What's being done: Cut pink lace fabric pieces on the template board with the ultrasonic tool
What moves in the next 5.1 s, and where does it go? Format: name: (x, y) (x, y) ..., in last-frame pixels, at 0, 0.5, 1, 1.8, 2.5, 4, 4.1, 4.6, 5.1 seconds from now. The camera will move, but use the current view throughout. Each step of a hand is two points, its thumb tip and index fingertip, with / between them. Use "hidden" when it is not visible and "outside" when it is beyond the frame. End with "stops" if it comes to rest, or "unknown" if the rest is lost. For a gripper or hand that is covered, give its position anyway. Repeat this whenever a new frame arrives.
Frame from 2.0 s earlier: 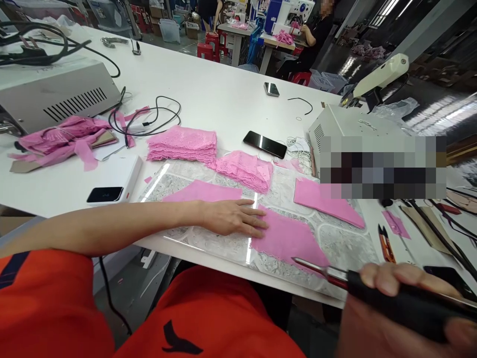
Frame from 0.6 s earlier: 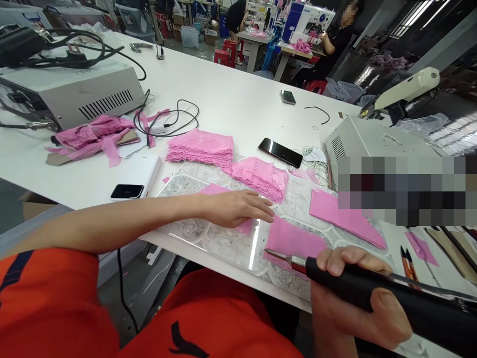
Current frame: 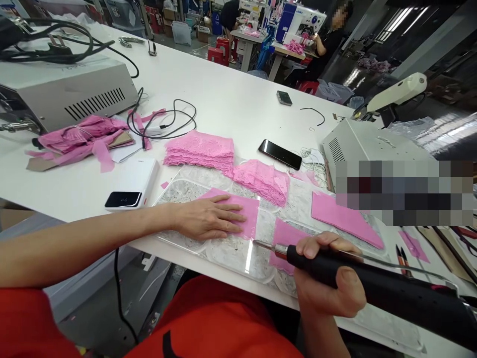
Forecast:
black handheld ultrasonic tool: (384, 289) (388, 289) (377, 283) (280, 231) (223, 214) (275, 179) stops
left hand: (226, 237)/(245, 235) (225, 240)/(245, 235) (224, 243)/(243, 238) (165, 207)/(190, 213) (161, 212)/(186, 220) (178, 217)/(198, 212) (186, 215)/(203, 210) (200, 216)/(211, 209) (200, 217)/(212, 209)
right hand: (341, 267)/(333, 249) (343, 267)/(335, 247) (331, 260)/(326, 250) (251, 219)/(255, 200) (193, 209)/(196, 195) (241, 171)/(247, 165) stops

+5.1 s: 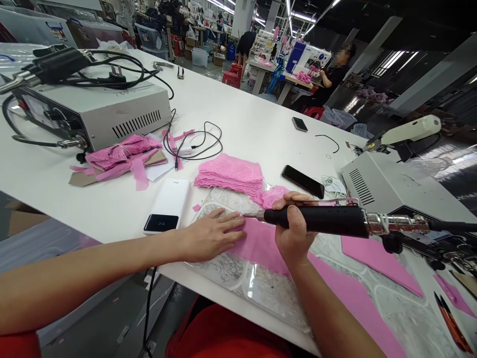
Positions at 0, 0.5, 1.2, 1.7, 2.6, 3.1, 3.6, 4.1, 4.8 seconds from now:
black handheld ultrasonic tool: (335, 220) (402, 227) (438, 258) (427, 255) (471, 275) (465, 292) (455, 283) (445, 276) (444, 274)
left hand: (235, 244)/(245, 235) (237, 242)/(250, 235) (283, 266)/(292, 253) (284, 266)/(293, 254) (273, 253)/(285, 241) (270, 275)/(282, 257) (282, 297)/(292, 272) stops
right hand: (291, 206)/(295, 201) (332, 205)/(336, 200) (372, 231)/(376, 226) (366, 229)/(371, 225) (392, 242)/(396, 239) (390, 263)/(389, 255) (383, 256)/(385, 249) (378, 248)/(381, 243) (377, 248)/(380, 246)

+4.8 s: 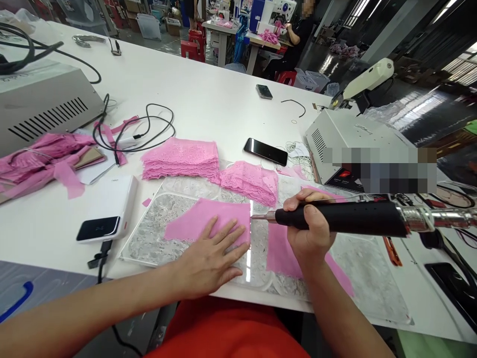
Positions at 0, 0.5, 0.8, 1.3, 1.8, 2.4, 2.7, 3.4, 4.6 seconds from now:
black handheld ultrasonic tool: (356, 219) (360, 229) (360, 229) (340, 200) (311, 190) (295, 185) (282, 184) (274, 182) (240, 189)
left hand: (241, 270)/(250, 246) (241, 272)/(249, 246) (242, 272)/(250, 246) (211, 251)/(220, 226) (198, 236)/(206, 215) (198, 235)/(205, 215) (195, 235)/(202, 215) (183, 246)/(190, 222) (172, 261)/(175, 231)
right hand: (307, 208)/(310, 204) (309, 221)/(309, 215) (307, 221)/(307, 217) (292, 190)/(296, 187) (269, 184)/(274, 182) (255, 182)/(260, 179) (245, 182)/(250, 179) (239, 181)/(243, 178) (206, 192)/(211, 187)

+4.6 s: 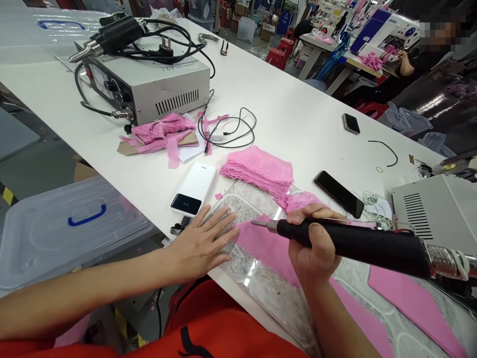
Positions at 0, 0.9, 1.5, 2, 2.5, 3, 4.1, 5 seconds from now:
black handheld ultrasonic tool: (367, 246) (341, 254) (342, 253) outside outside outside outside outside
left hand: (231, 257)/(239, 231) (226, 259)/(234, 232) (228, 256)/(237, 233) (299, 288)/(310, 285) (328, 304)/(336, 289) (328, 303)/(336, 290) (334, 319)/(342, 296) (334, 318)/(340, 293)
right hand: (310, 223)/(315, 219) (284, 232)/(290, 224) (286, 230)/(291, 222) outside outside outside outside outside

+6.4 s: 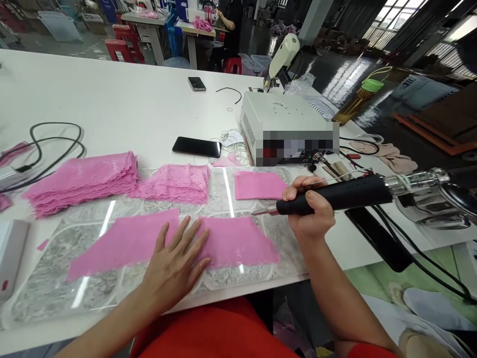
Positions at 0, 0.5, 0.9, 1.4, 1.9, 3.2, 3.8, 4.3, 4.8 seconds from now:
black handheld ultrasonic tool: (352, 194) (345, 201) (349, 202) (341, 202) (343, 198) (423, 259) (411, 258) (389, 246) (376, 239)
left hand: (205, 254)/(211, 232) (255, 264)/(256, 240) (263, 263)/(264, 240) (263, 264)/(264, 241) (263, 263)/(265, 240) (281, 302)/(288, 275) stops
right hand: (308, 194)/(306, 188) (303, 203)/(301, 194) (307, 203)/(305, 193) (300, 203)/(299, 193) (300, 199)/(301, 195) (364, 249)/(357, 235) (354, 250)/(349, 238) (339, 239)/(337, 229) (329, 235)/(328, 226)

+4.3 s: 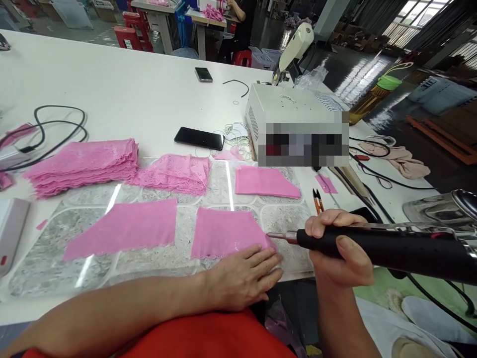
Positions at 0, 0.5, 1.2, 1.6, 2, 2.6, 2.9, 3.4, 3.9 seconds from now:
black handheld ultrasonic tool: (393, 249) (379, 240) (356, 225) (352, 222) (325, 212) (325, 211) (340, 213) (340, 212) (344, 213)
left hand: (272, 299)/(282, 271) (272, 299)/(282, 272) (272, 300)/(281, 273) (271, 301)/(280, 274) (273, 303)/(286, 279) (213, 236)/(219, 222) (213, 244)/(219, 223) (212, 230)/(223, 219) (220, 242)/(231, 227)
right hand: (339, 238)/(337, 228) (329, 234)/(329, 225) (311, 220)/(312, 211) (307, 218)/(310, 211) (283, 207)/(286, 199) (281, 205)/(284, 197) (295, 206)/(298, 196) (300, 207)/(305, 198) (300, 205)/(303, 196)

